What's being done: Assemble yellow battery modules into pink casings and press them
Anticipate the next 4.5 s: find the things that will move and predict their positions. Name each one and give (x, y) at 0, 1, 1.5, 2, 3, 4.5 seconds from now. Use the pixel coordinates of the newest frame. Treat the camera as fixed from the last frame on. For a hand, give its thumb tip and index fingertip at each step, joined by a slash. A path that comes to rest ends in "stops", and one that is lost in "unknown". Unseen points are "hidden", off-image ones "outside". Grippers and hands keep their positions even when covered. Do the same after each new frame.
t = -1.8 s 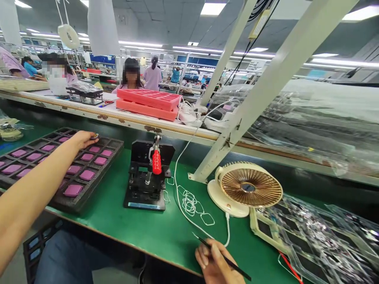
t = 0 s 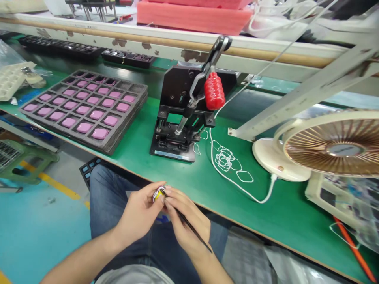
black tweezers: (189, 226) (191, 235) (242, 217) (278, 188) (220, 239) (266, 185)
pink casing with yellow battery: (159, 194) (161, 197) (165, 194) (172, 196) (172, 209) (222, 202)
left hand: (169, 196)/(168, 183) (171, 199)/(170, 187) (170, 195)/(169, 182) (176, 199)/(181, 194) (181, 212)/(185, 204) (214, 204)/(223, 208)
right hand: (169, 205)/(166, 202) (171, 210)/(169, 208) (222, 195)/(229, 194) (279, 179)/(251, 167) (189, 224)/(187, 220) (241, 177)/(236, 173)

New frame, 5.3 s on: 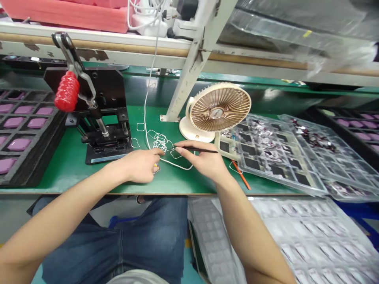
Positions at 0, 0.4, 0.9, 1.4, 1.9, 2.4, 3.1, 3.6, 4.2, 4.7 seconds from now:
black tweezers: (197, 150) (183, 154) (182, 155) (186, 153) (216, 160) (200, 200) (289, 147) (229, 177) (152, 216) (142, 229)
pink casing with yellow battery: (156, 168) (156, 168) (156, 168) (155, 164) (151, 158) (140, 194) (143, 206) (137, 204) (130, 210) (127, 207)
left hand: (157, 167)/(157, 168) (157, 167)/(158, 168) (158, 167)/(156, 166) (158, 166)/(157, 166) (154, 162)/(154, 163) (142, 187)/(147, 178) (148, 208)/(151, 197) (142, 206)/(147, 199) (134, 211)/(139, 205) (130, 207)/(137, 201)
right hand: (176, 148)/(174, 146) (171, 155)/(168, 152) (170, 156)/(167, 153) (172, 154)/(169, 150) (195, 150)/(187, 153) (192, 192)/(188, 194) (262, 137)/(279, 153) (208, 176)/(200, 171) (138, 208)/(127, 211) (138, 211)/(128, 206)

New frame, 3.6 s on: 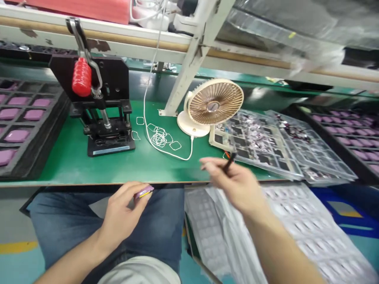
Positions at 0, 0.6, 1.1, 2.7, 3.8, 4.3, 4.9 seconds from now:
black tweezers: (229, 163) (160, 200) (150, 213) hidden (141, 224) (130, 239) (128, 218)
pink casing with yellow battery: (144, 192) (137, 198) (133, 196) (135, 205) (114, 207) (114, 208) (120, 207)
left hand: (149, 194)/(153, 187) (141, 198)/(145, 192) (136, 195)/(143, 190) (131, 204)/(138, 191) (116, 218)/(114, 196) (116, 217)/(112, 196) (113, 203)/(115, 192)
right hand: (211, 163)/(201, 160) (146, 194)/(136, 196) (145, 197)/(135, 193) unknown

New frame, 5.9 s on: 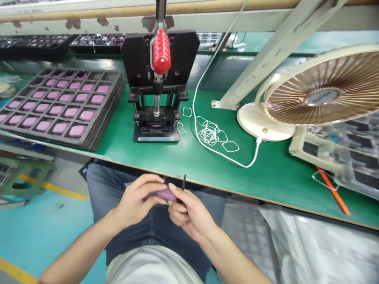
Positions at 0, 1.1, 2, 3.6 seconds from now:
black tweezers: (183, 185) hidden (178, 140) (34, 48)
pink casing with yellow battery: (165, 193) (157, 143) (154, 121) hidden
pink casing cover: (166, 192) (157, 143) (155, 121) hidden
red-handled press lever: (161, 52) (164, 13) (157, 58) (157, 58)
left hand: (163, 197)/(167, 187) (157, 144)/(161, 142) (147, 127)/(155, 123) (160, 136)/(162, 122)
right hand: (171, 184)/(175, 203) (141, 4)/outside (177, 134)/(171, 125) outside/(42, 47)

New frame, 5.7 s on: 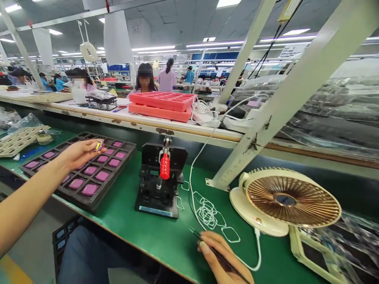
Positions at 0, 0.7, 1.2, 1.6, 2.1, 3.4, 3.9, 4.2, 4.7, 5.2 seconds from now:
black tweezers: (218, 254) outside outside outside (232, 273) outside outside outside outside outside
pink casing with yellow battery: (98, 145) (143, 264) (144, 264) (149, 268) (156, 259) hidden hidden hidden (175, 281) (156, 261)
left hand: (101, 146)/(104, 143) (151, 264)/(154, 250) (153, 264)/(155, 250) (153, 263)/(159, 254) (160, 252)/(159, 249) unknown
right hand: (202, 244)/(200, 238) (156, 279)/(151, 270) outside/(149, 276) (162, 281)/(156, 274) (205, 239)/(207, 232) outside outside outside outside (166, 276)/(160, 273)

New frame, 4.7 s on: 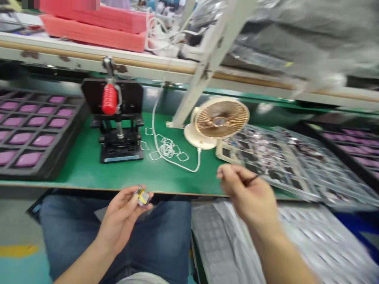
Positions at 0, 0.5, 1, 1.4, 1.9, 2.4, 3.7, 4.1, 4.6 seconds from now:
black tweezers: (249, 180) (151, 211) (149, 217) (144, 213) (160, 234) (321, 262) (170, 209) (166, 238) (163, 244)
pink casing with yellow battery: (142, 196) (124, 191) (122, 192) (122, 193) (137, 206) (160, 226) (137, 222) (134, 215) (135, 215)
pink casing cover: hidden hidden hidden hidden hidden hidden (149, 213) (139, 214) (138, 214)
left hand: (138, 196)/(137, 191) (118, 190)/(117, 188) (118, 198)/(115, 187) (118, 200)/(115, 191) (129, 209)/(130, 195) (162, 224)/(157, 213) (134, 225)/(140, 209) (135, 226)/(136, 204) (136, 226)/(136, 202)
right hand: (223, 166)/(215, 171) (135, 197)/(130, 197) (136, 201)/(131, 198) (134, 200)/(133, 197) (142, 221)/(143, 215) (301, 249)/(308, 254) (151, 219)/(152, 215) (143, 227)/(139, 220) (145, 226)/(138, 220)

